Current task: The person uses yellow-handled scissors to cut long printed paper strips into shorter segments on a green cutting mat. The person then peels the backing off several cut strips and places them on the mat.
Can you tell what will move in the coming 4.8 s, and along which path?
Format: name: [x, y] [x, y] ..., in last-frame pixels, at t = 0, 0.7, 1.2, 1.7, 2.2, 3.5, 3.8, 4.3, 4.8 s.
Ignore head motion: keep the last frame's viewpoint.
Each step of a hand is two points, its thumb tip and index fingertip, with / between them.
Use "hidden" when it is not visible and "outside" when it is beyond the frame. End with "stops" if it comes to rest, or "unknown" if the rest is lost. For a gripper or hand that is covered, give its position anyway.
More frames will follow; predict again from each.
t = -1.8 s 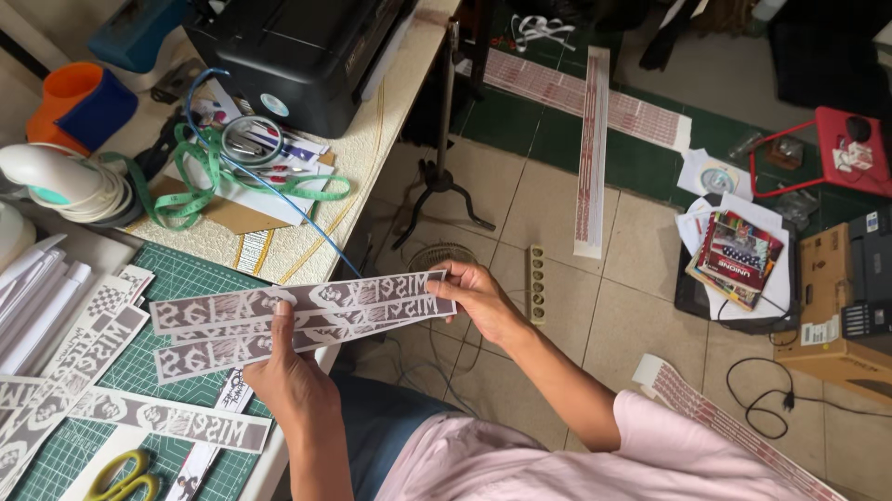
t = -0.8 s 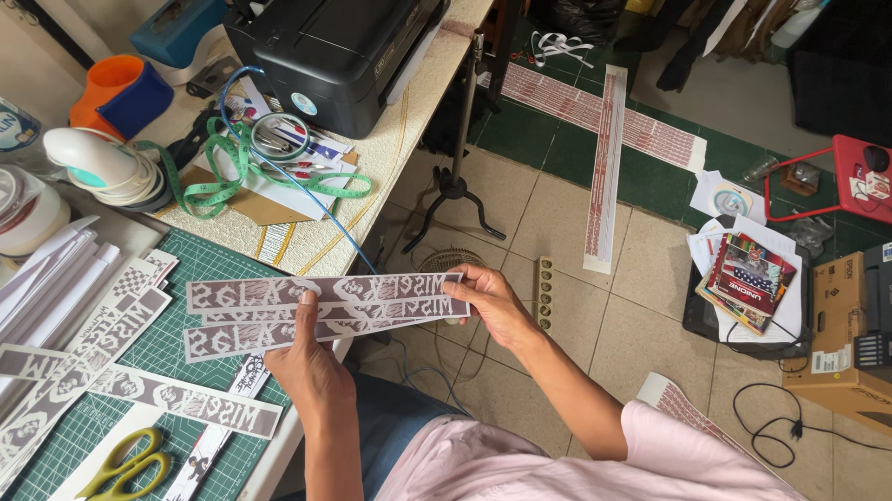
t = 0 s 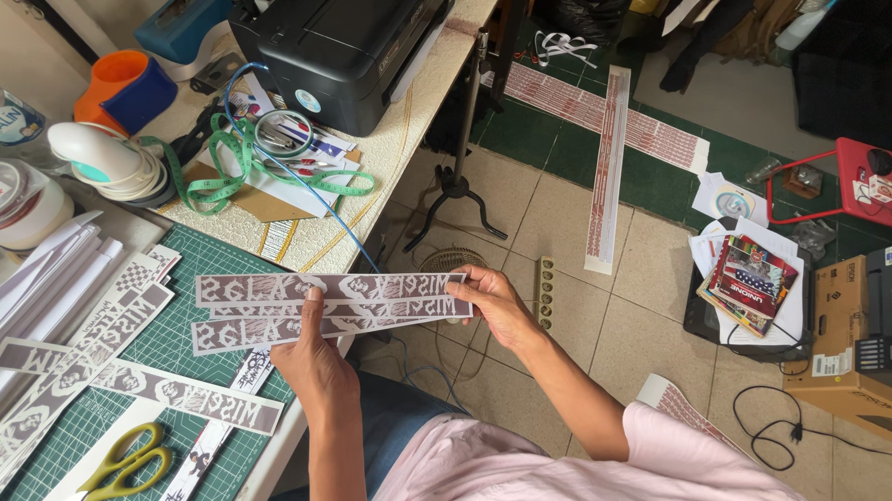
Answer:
bunch of grey printed paper strips: [332, 306] [334, 302] [384, 261] [378, 265] [379, 268] [377, 264] [379, 264] [348, 290] [342, 294]
left hand: [315, 294]/[309, 287] [319, 290]/[315, 283] [354, 261]/[354, 254] [348, 264]/[347, 258] [352, 266]/[351, 260] [329, 253]/[355, 245] [326, 257]/[351, 249] [233, 339]/[285, 265] [226, 345]/[289, 263]
right hand: [451, 286]/[445, 283] [453, 286]/[447, 283] [492, 261]/[489, 255] [486, 261]/[481, 258] [489, 261]/[480, 264] [486, 254]/[478, 267] [497, 257]/[485, 268] [486, 236]/[448, 262] [476, 245]/[448, 263]

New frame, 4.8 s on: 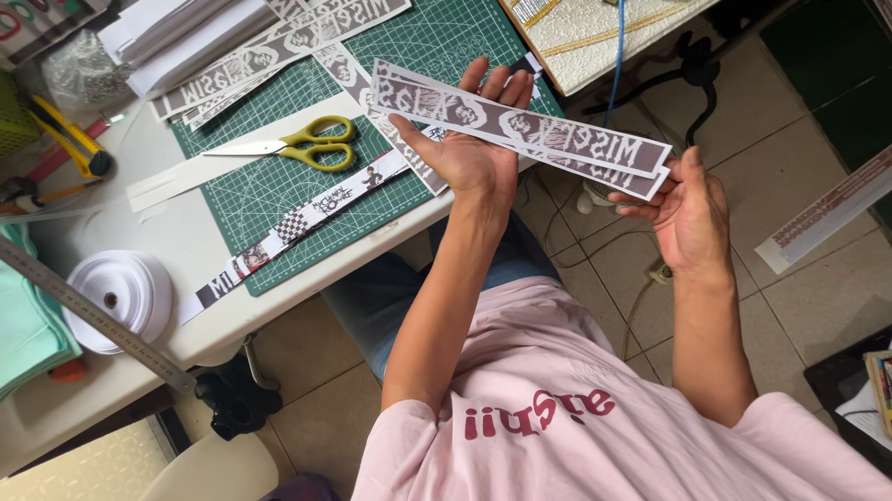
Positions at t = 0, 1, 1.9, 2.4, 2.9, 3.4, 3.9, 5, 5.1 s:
bunch of grey printed paper strips: [519, 129] [527, 121] [466, 87] [460, 125] [517, 83] [505, 48] [470, 62] stops
left hand: [393, 122]/[485, 66] [491, 104]/[515, 55] [443, 33]/[473, 37] [465, 62]/[482, 114] [553, 62]/[550, 56] [517, 47]/[509, 40] [487, 59]/[478, 59] [478, 71]/[463, 43] [476, 69]/[462, 41]
right hand: [702, 148]/[641, 156] [650, 164]/[633, 170] [606, 274]/[605, 243] [485, 67]/outside outside outside outside outside outside

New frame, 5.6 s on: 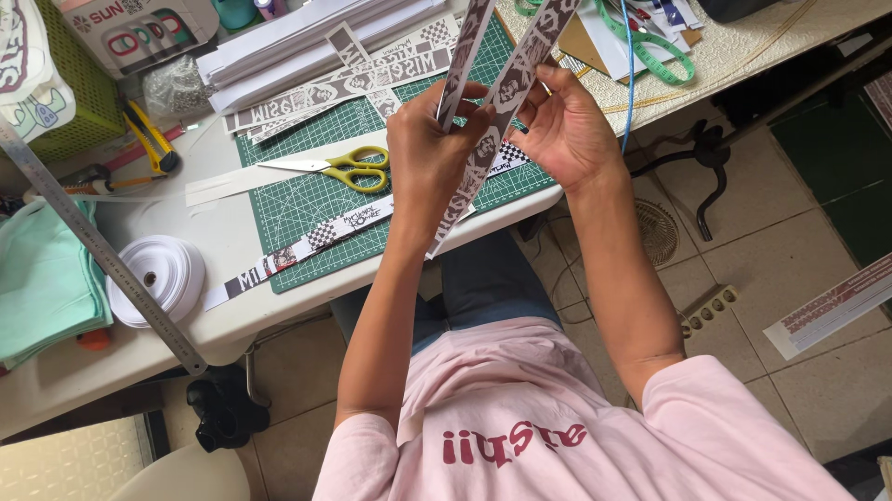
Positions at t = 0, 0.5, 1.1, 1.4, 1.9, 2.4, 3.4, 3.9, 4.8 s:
bunch of grey printed paper strips: [485, 114] [483, 116] [491, 143] [489, 149] [483, 143] [529, 117] [461, 84] [551, 55] [570, 78]
single grey printed paper strip: [385, 102] [385, 102] [385, 102] [385, 102] [385, 102] [385, 102] [385, 102] [385, 102] [317, 113]
left hand: [489, 109]/[482, 90] [486, 107]/[482, 88] [478, 112]/[514, 120] [476, 116]/[519, 123] [454, 118]/[495, 104] [499, 137]/[521, 118] [477, 278]/[490, 258] [479, 253]/[468, 210] [278, 131]/[316, 129]
right hand: [545, 74]/[534, 60] [546, 68]/[537, 59] [506, 93]/[509, 74] [505, 103]/[511, 84] [519, 208]/[518, 211] [573, 183]/[571, 183] [508, 99]/[502, 102] [555, 55]/[555, 62] [606, 120]/[603, 124]

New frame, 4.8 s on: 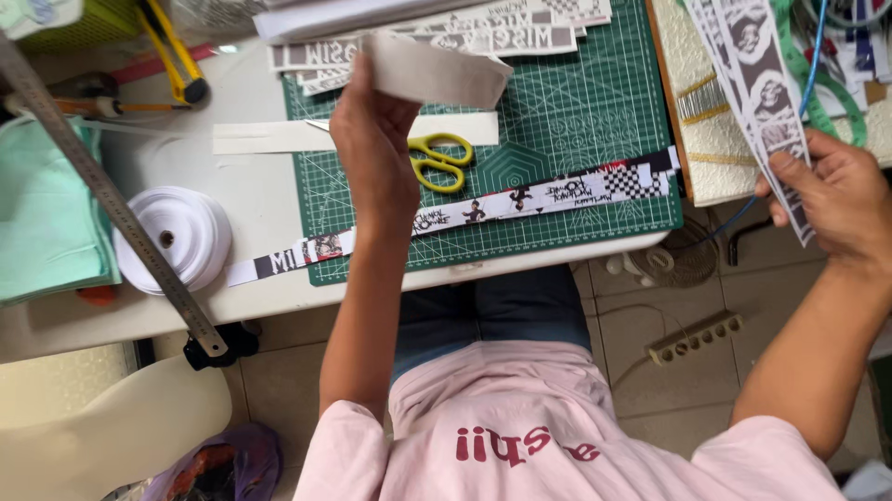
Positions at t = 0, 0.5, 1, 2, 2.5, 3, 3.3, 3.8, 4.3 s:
bunch of grey printed paper strips: [755, 77] [760, 71] [766, 96] outside [877, 139] [749, 72] [776, 54] [771, 31] [729, 5]
single grey printed paper strip: [432, 72] [390, 80] [411, 70] [450, 53] [431, 61] stops
left hand: [357, 71]/[404, 67] [303, 39]/[349, 42] [155, 2]/[179, 7] outside unknown
right hand: [774, 157]/[762, 155] [777, 156]/[770, 160] [773, 147]/[766, 151] outside [888, 108]/[845, 127] [775, 89]/[777, 84] [783, 62]/[785, 63] [805, 23]/[830, 44] [779, 43]/[789, 26]

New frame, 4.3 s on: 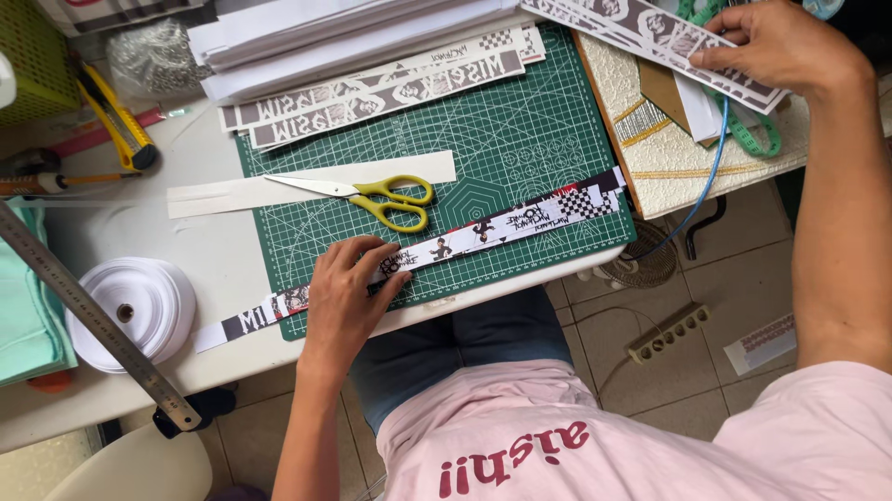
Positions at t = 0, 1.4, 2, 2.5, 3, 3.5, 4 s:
bunch of grey printed paper strips: [644, 31] [345, 182] outside outside outside outside outside
yellow-handled scissors: [364, 195] [364, 195] [364, 195] [364, 195] [364, 195] [364, 195] [345, 198]
printed checkered lanyard ribbon: [460, 241] [460, 241] [460, 241] [460, 241] [460, 241] [459, 255] [434, 262]
left hand: [407, 274]/[392, 246] [310, 170]/[352, 150] outside unknown
right hand: [692, 61]/[698, 45] [427, 245]/[422, 226] [433, 310]/[404, 285] [527, 215]/[507, 186] [495, 252]/[480, 215] [513, 252]/[501, 221] [370, 245]/[338, 185]

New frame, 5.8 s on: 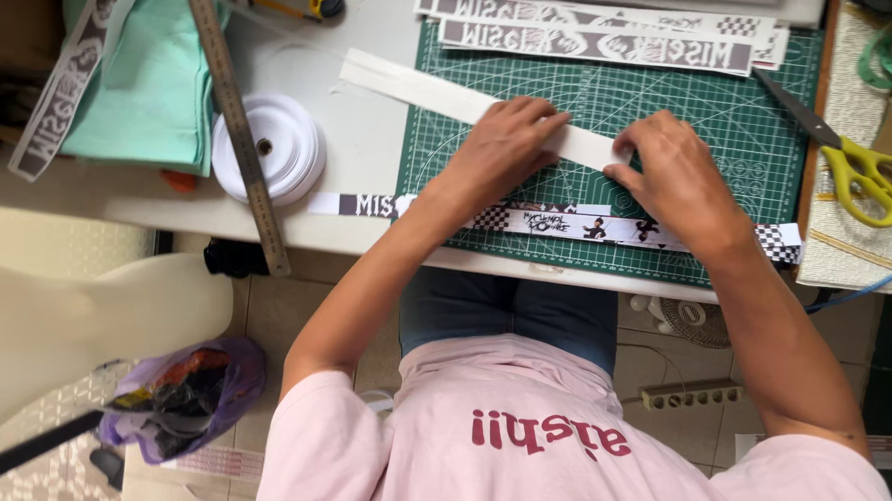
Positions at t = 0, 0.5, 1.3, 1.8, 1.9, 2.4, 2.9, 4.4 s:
white paper strip with checkered print on one side: [481, 109] [498, 94] [493, 106] [581, 133] [583, 119] [560, 113] [635, 179] [594, 169]
left hand: [554, 161]/[567, 114] [582, 144]/[597, 106] [585, 143]/[593, 114] [613, 103]/[615, 111] [555, 50]/[569, 101] [428, 14]/[423, 52] outside/[751, 87] [460, 143]/[451, 112]
right hand: [608, 173]/[620, 149] [625, 161]/[644, 131] [631, 150]/[644, 133] [720, 97]/[692, 87] [696, 141]/[674, 87] [651, 174]/[645, 149] [803, 54]/[785, 58] [737, 203]/[750, 181]

